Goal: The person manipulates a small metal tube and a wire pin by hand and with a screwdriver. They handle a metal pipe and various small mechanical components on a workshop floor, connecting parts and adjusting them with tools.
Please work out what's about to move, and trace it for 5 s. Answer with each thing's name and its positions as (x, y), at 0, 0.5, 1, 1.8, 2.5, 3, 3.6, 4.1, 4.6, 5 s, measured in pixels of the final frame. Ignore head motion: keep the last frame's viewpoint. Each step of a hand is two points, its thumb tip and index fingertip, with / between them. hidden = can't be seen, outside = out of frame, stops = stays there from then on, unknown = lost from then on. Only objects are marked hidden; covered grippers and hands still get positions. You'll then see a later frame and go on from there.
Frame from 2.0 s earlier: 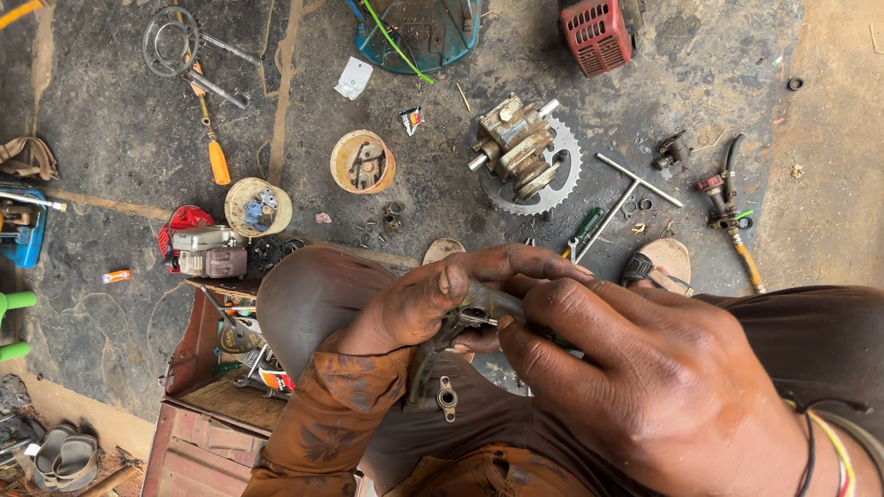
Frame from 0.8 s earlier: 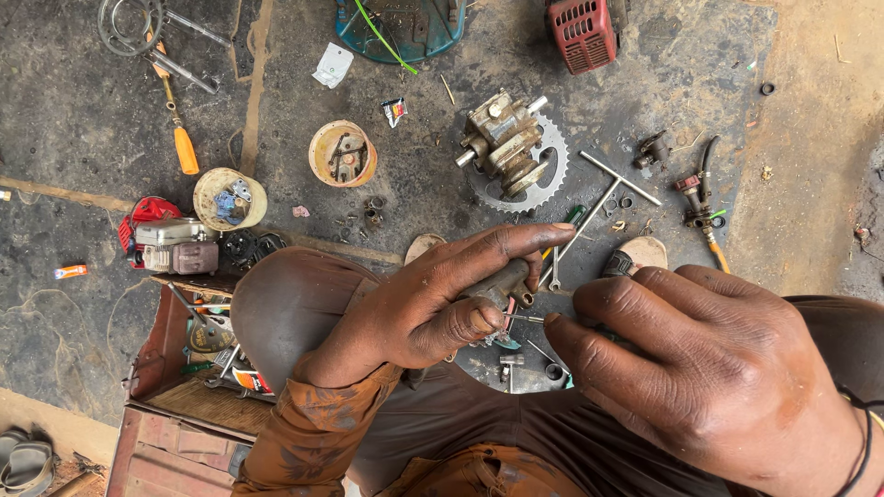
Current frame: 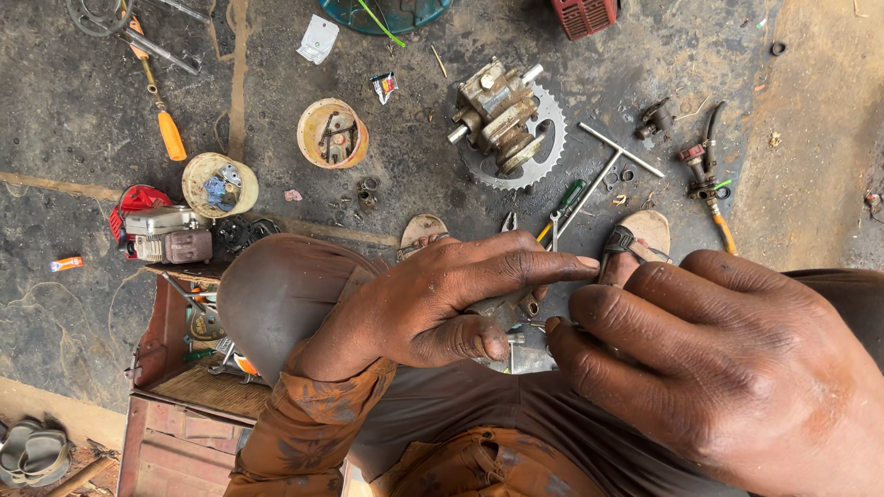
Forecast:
black hose with metal end fittings: (504, 306) (509, 310) (512, 313) (515, 317) (521, 308) (482, 318) (471, 340) (479, 290) (479, 265) (484, 305)
small green-handled screwdriver: (573, 331) (574, 335) (572, 338) (566, 333) (587, 338) (531, 320) (527, 318) (528, 312) (664, 279) (547, 270)
left hand: (484, 357)/(571, 260) (491, 356)/(575, 271) (498, 359)/(581, 272) (517, 362)/(583, 277) (503, 328)/(569, 273) (462, 298)/(568, 246) (425, 291)/(558, 216) (429, 301)/(533, 192) (509, 183)/(496, 149) (426, 187)/(451, 148)
right hand: (620, 393)/(565, 329) (623, 406)/(566, 339) (627, 412)/(572, 346) (615, 406)/(579, 356) (609, 393)/(583, 355) (549, 371)/(527, 340) (541, 346)/(528, 327) (545, 334)/(531, 314) (624, 310)/(625, 276) (552, 294)/(537, 255)

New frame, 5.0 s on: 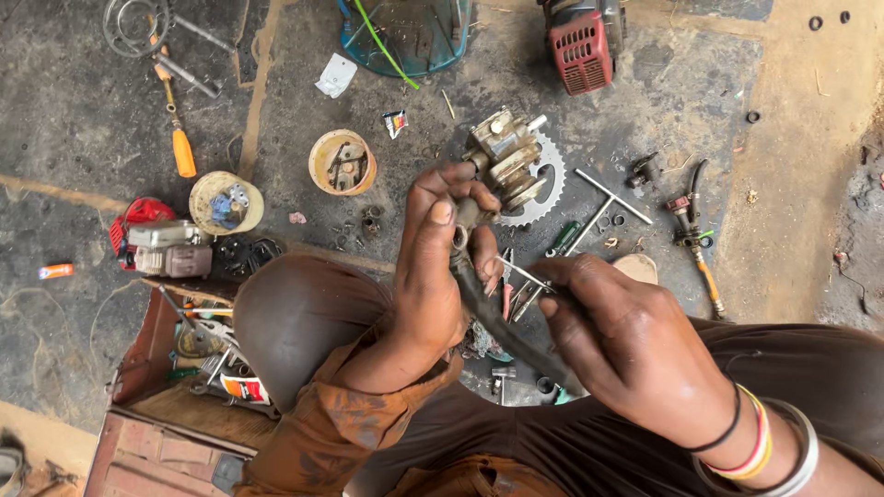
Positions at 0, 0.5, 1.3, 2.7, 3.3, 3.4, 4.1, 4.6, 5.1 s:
black hose with metal end fittings: (490, 320) (478, 333) (476, 320) (477, 274) (514, 243) (526, 243) (556, 275) (560, 301) (551, 259)
small green-handled screwdriver: (550, 289) (545, 270) (540, 267) (496, 269) (455, 261) (455, 258) (453, 286) (464, 293) (455, 254)
left hand: (442, 207)/(465, 174) (438, 205)/(484, 197) (492, 233)/(499, 237) (454, 234)/(449, 174) (403, 201)/(415, 164) (377, 191)/(433, 168) (345, 210)/(426, 248) (369, 203)/(451, 260) (387, 179)/(453, 195)
right hand: (554, 311)/(541, 275) (544, 292)/(540, 261) (544, 281)/(541, 256) (502, 280)/(497, 262) (466, 286)/(474, 264) (465, 289)/(473, 270) (481, 326)/(465, 291) (504, 331)/(491, 307) (481, 291)/(484, 267)

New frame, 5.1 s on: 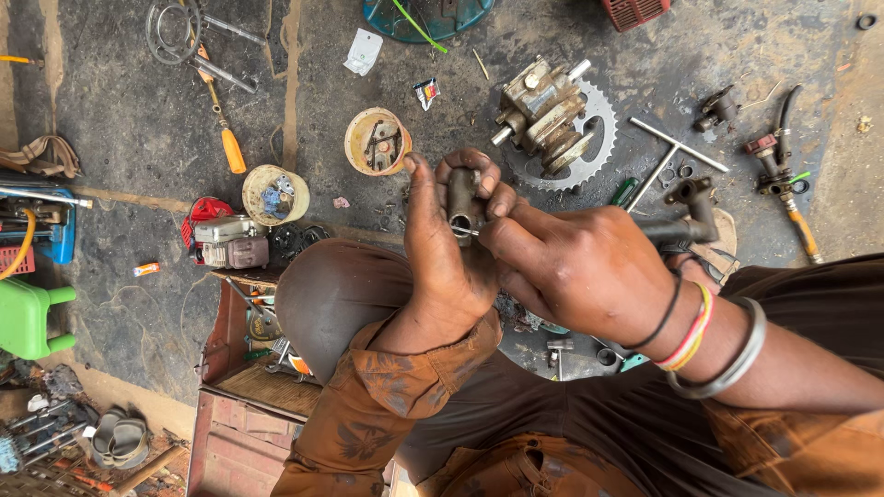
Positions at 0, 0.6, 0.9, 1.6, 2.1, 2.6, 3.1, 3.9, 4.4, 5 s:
black hose with metal end fittings: (587, 232) (537, 194) (514, 167) (474, 167) (472, 143) (443, 108) (370, 63) (495, 150) (430, 99) (373, 79)
small green-handled screwdriver: (478, 233) (459, 219) (449, 214) (438, 195) (426, 195) (437, 193) (427, 187) (416, 204) (428, 198) (422, 208)
left hand: (403, 158)/(474, 170) (369, 173)/(436, 160) (371, 159)/(418, 154) (356, 129)/(416, 154) (374, 125)/(404, 154) (375, 136)/(389, 138) (383, 147)/(373, 145) (361, 122)/(389, 151) (344, 144)/(377, 145) (329, 161)/(340, 163)
right hand: (509, 271)/(509, 245) (473, 251)/(474, 229) (463, 240)/(468, 225) (454, 216)/(456, 189) (434, 216)/(438, 206) (440, 199)/(446, 192) (429, 196)/(434, 183) (434, 228)/(426, 209) (433, 208)/(433, 195) (430, 221)/(428, 207)

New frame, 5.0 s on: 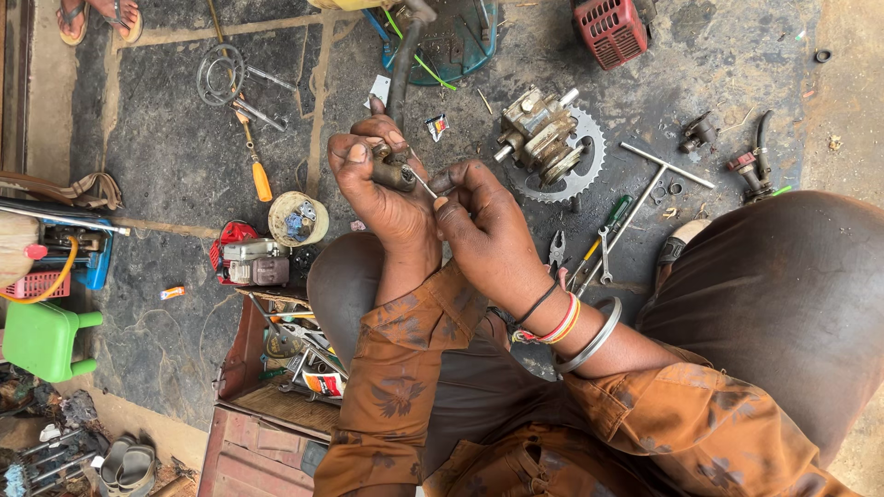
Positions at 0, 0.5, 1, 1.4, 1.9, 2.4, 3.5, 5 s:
black hose with metal end fittings: (398, 83) (390, 76) (395, 74) (405, 73) (478, 118) (521, 181) (470, 221) (568, 256)
small green-handled screwdriver: (435, 196) (433, 202) (435, 202) (437, 197) (435, 203) (443, 218) (493, 240) (596, 258)
left hand: (359, 149)/(367, 153) (375, 157)/(377, 159) (373, 158)/(378, 158) (386, 161)/(395, 160) (364, 133)/(394, 148) (402, 142)/(419, 163) (459, 172)/(473, 203) (515, 239)/(499, 147)
right hand: (441, 208)/(440, 195) (438, 208)/(431, 196) (436, 207)/(431, 194) (444, 207)/(440, 219) (442, 216)/(451, 207) (464, 245)/(463, 229) (527, 246)/(526, 239) (590, 258)/(579, 277)

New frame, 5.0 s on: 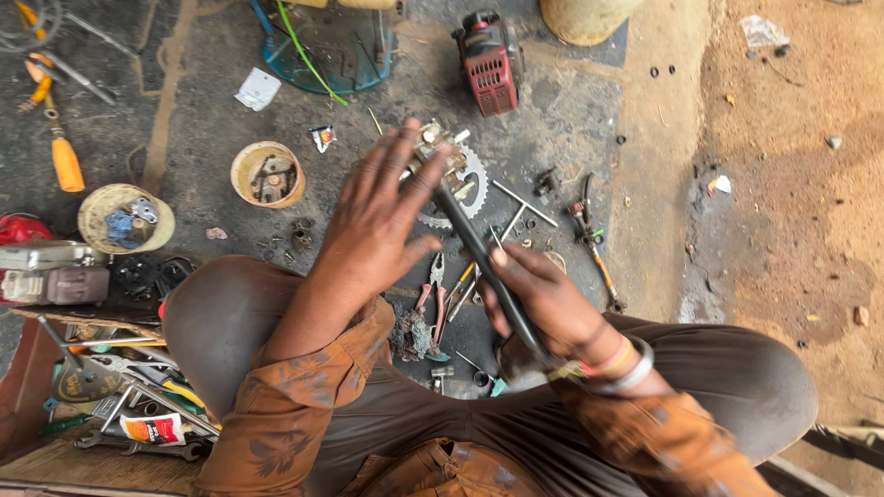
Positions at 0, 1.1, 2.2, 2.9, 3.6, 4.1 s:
black hose with metal end fittings: (479, 255) (298, 75) (261, 145) (236, 195) (248, 168) (294, 136)
small green-handled screwdriver: (503, 257) (538, 244) (491, 240) (469, 229) (436, 227) (440, 242)
left hand: (438, 236)/(444, 142) (452, 175)/(465, 172) (441, 212)/(441, 178) (389, 186)/(435, 188) (397, 178)/(424, 190) (412, 186)/(434, 211)
right hand: (499, 257)/(487, 274) (543, 226)/(512, 227) (489, 225)/(466, 249) (478, 222)/(466, 251) (438, 231)/(432, 267) (441, 262)/(452, 266)

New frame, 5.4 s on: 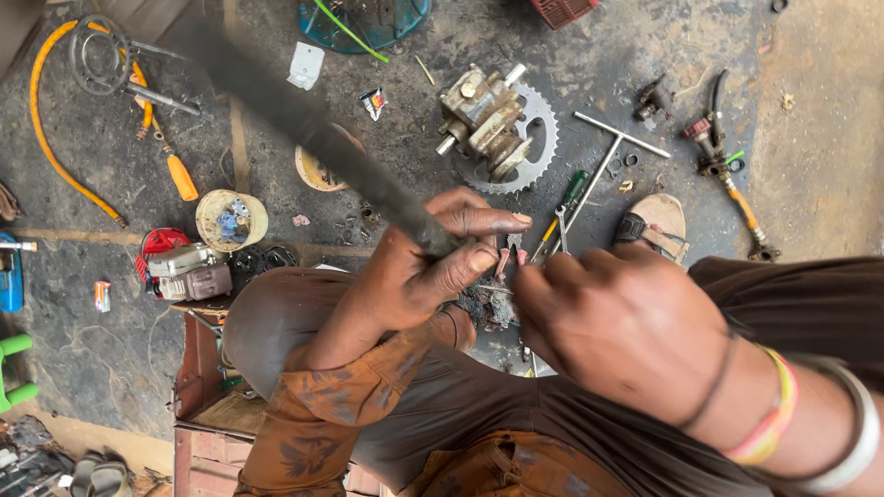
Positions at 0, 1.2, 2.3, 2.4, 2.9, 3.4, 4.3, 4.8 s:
black hose with metal end fittings: (325, 145) (298, 416) (268, 288) (272, 283) (272, 333) (268, 316) (297, 258) (296, 251)
small green-handled screwdriver: (514, 293) (514, 319) (499, 297) (499, 296) (502, 309) (493, 300) (477, 284) (453, 259)
left hand: (491, 258)/(518, 223) (402, 417)/(516, 297) (427, 287)/(487, 286) (424, 285)/(487, 285) (427, 319)/(492, 300) (415, 306)/(488, 301) (422, 244)/(454, 261) (387, 217)/(418, 222)
right hand: (534, 319)/(549, 296) (541, 351)/(531, 326) (525, 329)/(520, 294) (531, 330)/(531, 301) (543, 344)/(523, 304) (534, 345)/(542, 325) (491, 304)/(483, 298) (464, 270)/(461, 290)

